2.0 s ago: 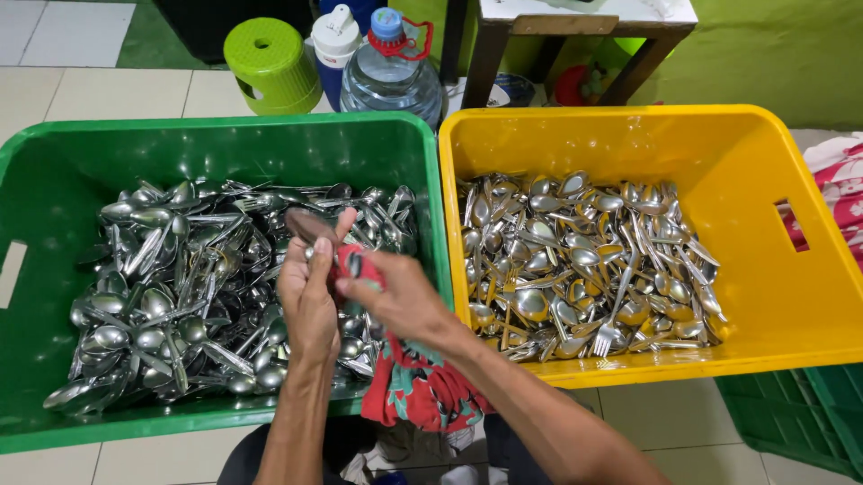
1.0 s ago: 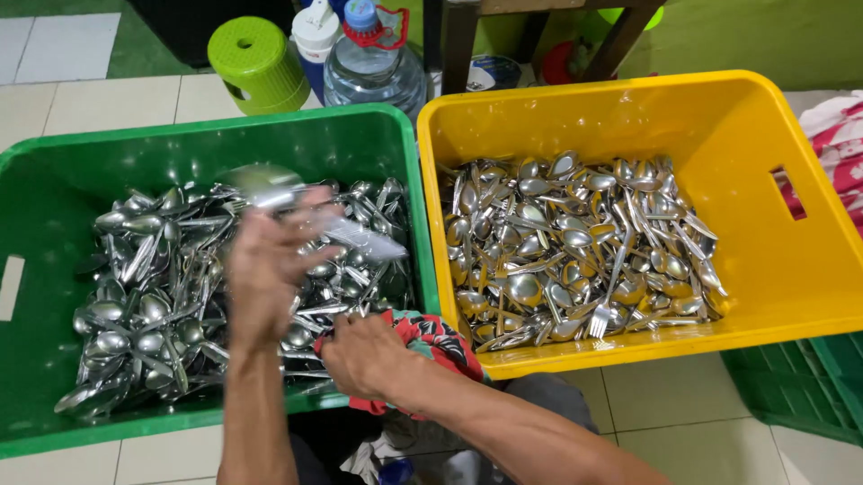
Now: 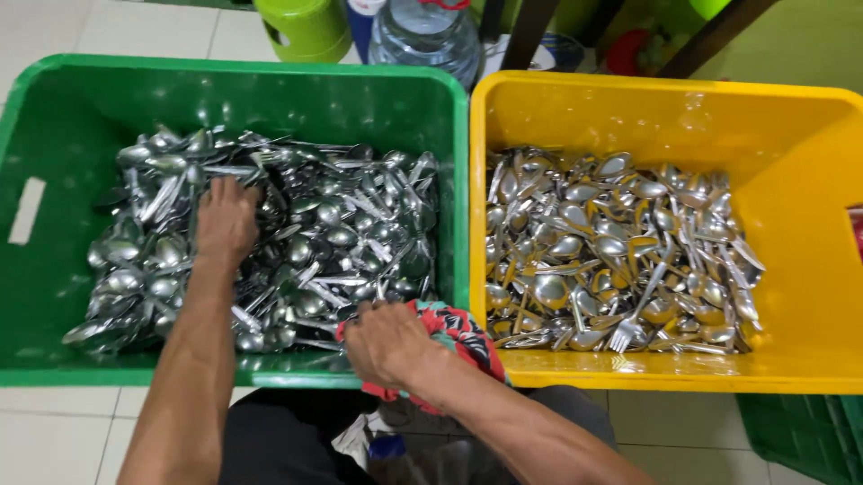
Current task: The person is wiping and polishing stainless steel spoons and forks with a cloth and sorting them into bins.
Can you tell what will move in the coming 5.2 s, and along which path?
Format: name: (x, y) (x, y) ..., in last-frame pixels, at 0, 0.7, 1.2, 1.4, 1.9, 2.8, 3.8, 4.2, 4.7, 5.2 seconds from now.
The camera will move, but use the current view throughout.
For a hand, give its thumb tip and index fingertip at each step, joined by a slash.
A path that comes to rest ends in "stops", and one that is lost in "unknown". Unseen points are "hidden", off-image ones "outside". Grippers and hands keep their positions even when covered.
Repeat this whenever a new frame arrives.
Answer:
red and teal patterned cloth: (448, 339) (445, 341) (426, 376) (431, 330) (419, 345) (442, 321) (437, 345) (435, 348) (438, 334) (434, 334)
steel spoon: hidden hidden hidden hidden (347, 206) (305, 220) (370, 251) (344, 239) (381, 185) (309, 177)
left hand: (246, 209)/(252, 201) (248, 155)/(253, 151) (314, 237)/(313, 249) (297, 208)/(295, 222) (315, 210)/(335, 230) (276, 200)/(275, 222) (350, 217)/(327, 247) (293, 194)/(284, 233) (412, 236)/(397, 274) (308, 202)/(337, 194)
right hand: (358, 348)/(365, 338) (352, 341)/(360, 336) (361, 301)/(367, 310) (429, 219)/(410, 222) (389, 215)/(383, 192) (452, 197)/(434, 186) (377, 270)/(382, 251) (389, 290)/(395, 278) (414, 222)/(421, 229) (419, 229)/(408, 233)

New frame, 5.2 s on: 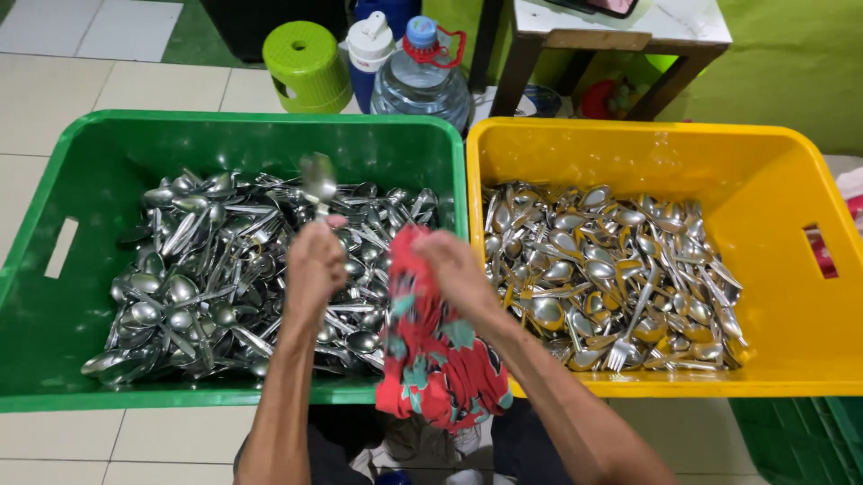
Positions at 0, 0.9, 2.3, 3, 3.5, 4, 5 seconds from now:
red and teal patterned cloth: (434, 344) (435, 354) (446, 335) (430, 336) (432, 371) (423, 372) (435, 341)
steel spoon: (321, 205) (398, 256) (420, 239) (379, 278) (352, 263) (323, 246) (404, 244)
left hand: (320, 226)/(345, 220) (395, 268)/(415, 282) (412, 266)/(417, 250) (345, 221)/(369, 208) (314, 218)/(329, 209) (268, 215)/(305, 203) (405, 247)/(399, 228)
right hand: (419, 248)/(409, 252) (404, 239)/(407, 234) (421, 219)/(445, 207) (417, 226)/(402, 213) (360, 301)/(342, 275) (377, 298)/(377, 285) (411, 221)/(414, 233)

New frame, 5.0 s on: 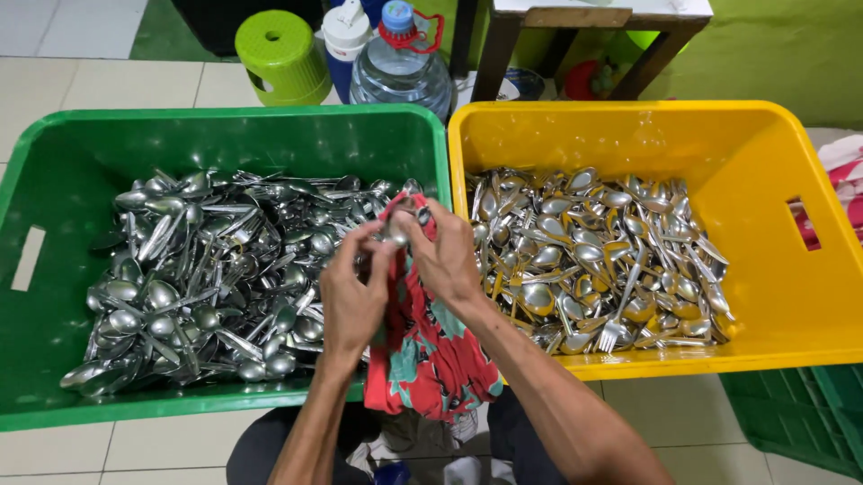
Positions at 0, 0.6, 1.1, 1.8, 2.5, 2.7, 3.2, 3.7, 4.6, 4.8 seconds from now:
red and teal patterned cloth: (426, 337) (419, 365) (405, 373) (417, 373) (433, 329) (426, 338) (417, 360) (419, 320) (417, 325) (416, 331)
steel spoon: (391, 240) (329, 257) (273, 272) (326, 248) (376, 241) (385, 240) (427, 103) hidden hidden hidden
left hand: (391, 243)/(385, 223) (325, 220)/(349, 201) (228, 202)/(260, 186) (286, 207)/(320, 200) (368, 257)/(382, 247) (376, 258)/(388, 248) (379, 193)/(395, 153) (242, 221)/(248, 210) (234, 231)/(222, 215) (224, 214)/(217, 216)
right hand: (396, 216)/(400, 227) (357, 272)/(350, 258) (353, 307)/(362, 309) (345, 297)/(363, 315) (430, 204)/(420, 200) (414, 208)/(408, 194) (348, 311)/(352, 314) (420, 224)/(424, 199) (406, 225)/(420, 210) (396, 228)/(398, 208)

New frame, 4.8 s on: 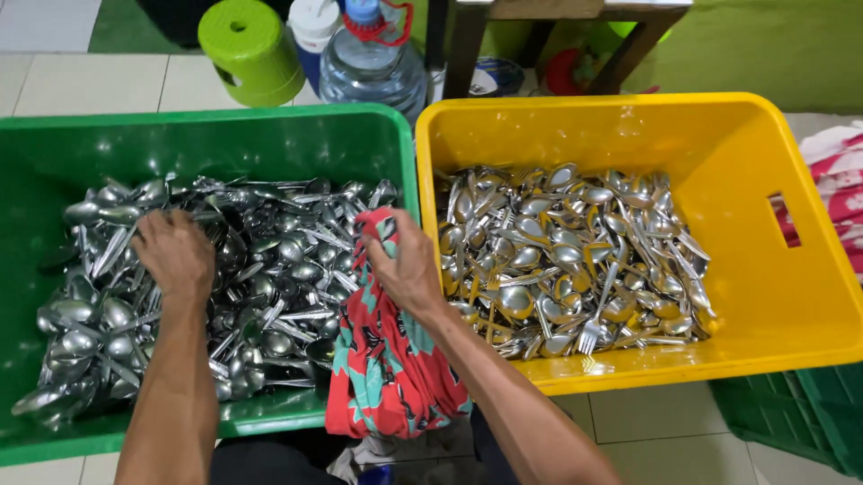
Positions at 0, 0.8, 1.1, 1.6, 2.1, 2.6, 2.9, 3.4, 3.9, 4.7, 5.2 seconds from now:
red and teal patterned cloth: (391, 344) (400, 342) (401, 359) (409, 333) (407, 331) (401, 327) (404, 336) (405, 354) (400, 374) (411, 321) (390, 353)
steel spoon: hidden (304, 213) (350, 245) (326, 239) (338, 250) (338, 251) (332, 256) (383, 203) (330, 213) (252, 287) (286, 252)
left hand: (188, 225)/(181, 228) (280, 231)/(285, 239) (324, 251)/(333, 262) (277, 252)/(298, 263) (287, 260)/(306, 273) (279, 253)/(295, 268) (271, 248)/(285, 257) (335, 251)/(384, 252) (303, 256)/(331, 243) (258, 284)/(262, 276) (284, 234)/(307, 256)
right hand: (365, 236)/(366, 215) (390, 222)/(387, 207) (366, 236)/(362, 212) (421, 208)/(422, 182) (404, 202)/(400, 188) (392, 227)/(376, 226) (391, 240)/(378, 232) (355, 241)/(376, 232) (351, 284)/(338, 267) (426, 192)/(431, 210) (348, 244)/(346, 301)

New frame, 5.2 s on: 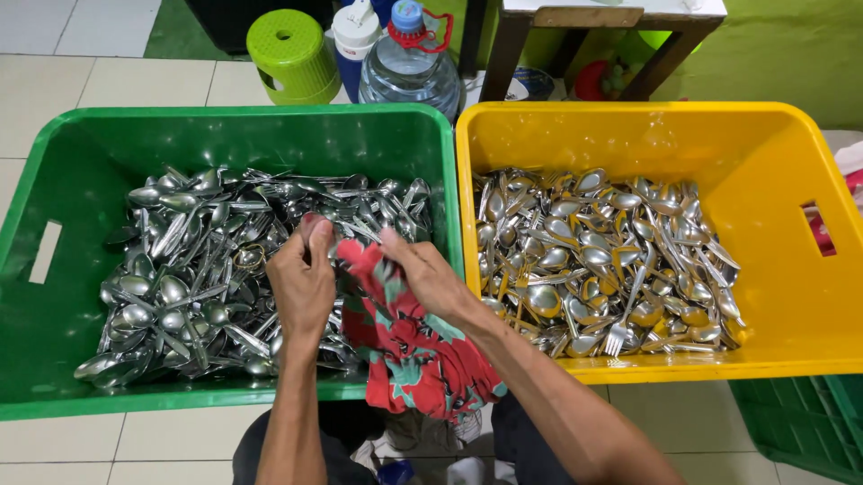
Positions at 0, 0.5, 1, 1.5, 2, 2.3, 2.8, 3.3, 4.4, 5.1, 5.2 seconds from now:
red and teal patterned cloth: (418, 339) (411, 359) (408, 357) (427, 330) (417, 349) (461, 341) (422, 355) (421, 358) (432, 344) (442, 334) (436, 333)
steel spoon: (324, 240) (332, 253) (287, 237) (324, 260) (373, 221) (450, 199) (347, 245) (341, 235) (380, 250) (419, 237) (409, 232)
left hand: (323, 223)/(342, 245) (314, 221)/(333, 241) (236, 207)/(259, 218) (282, 209)/(307, 228) (371, 232)/(388, 229) (435, 287)/(442, 313) (340, 221)/(372, 217) (339, 233)/(376, 245) (378, 260)/(398, 258) (411, 266)/(416, 246) (385, 243)/(378, 227)
right hand: (384, 234)/(378, 289) (341, 283)/(340, 277) (370, 274)/(374, 282) (425, 223)/(438, 274) (381, 245)/(378, 265) (450, 194)/(447, 228) (367, 274)/(388, 300) (367, 274)/(379, 297) (398, 227)/(386, 211) (407, 221)/(410, 229) (392, 227)/(396, 235)

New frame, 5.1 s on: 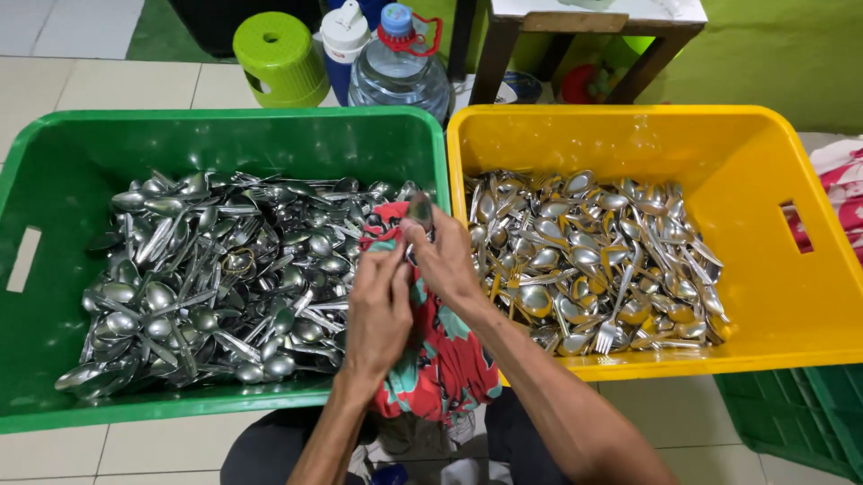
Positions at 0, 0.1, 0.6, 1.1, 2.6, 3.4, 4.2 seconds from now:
red and teal patterned cloth: (434, 337) (428, 336) (415, 345) (421, 371) (421, 348) (425, 355) (427, 366)
steel spoon: (411, 240) (401, 235) (364, 277) (327, 273) (369, 237) (379, 305) (319, 265)
left hand: (403, 269)/(408, 249) (377, 246)/(370, 231) (330, 229)/(359, 217) (285, 221)/(323, 211) (364, 254)/(385, 260) (345, 234)/(363, 218) (279, 226)/(308, 214)
right hand: (399, 224)/(401, 232) (384, 230)/(388, 238) (401, 237)/(388, 230) (367, 305)/(355, 293) (382, 233)/(366, 215) (371, 258)/(380, 275) (351, 313)/(345, 293)

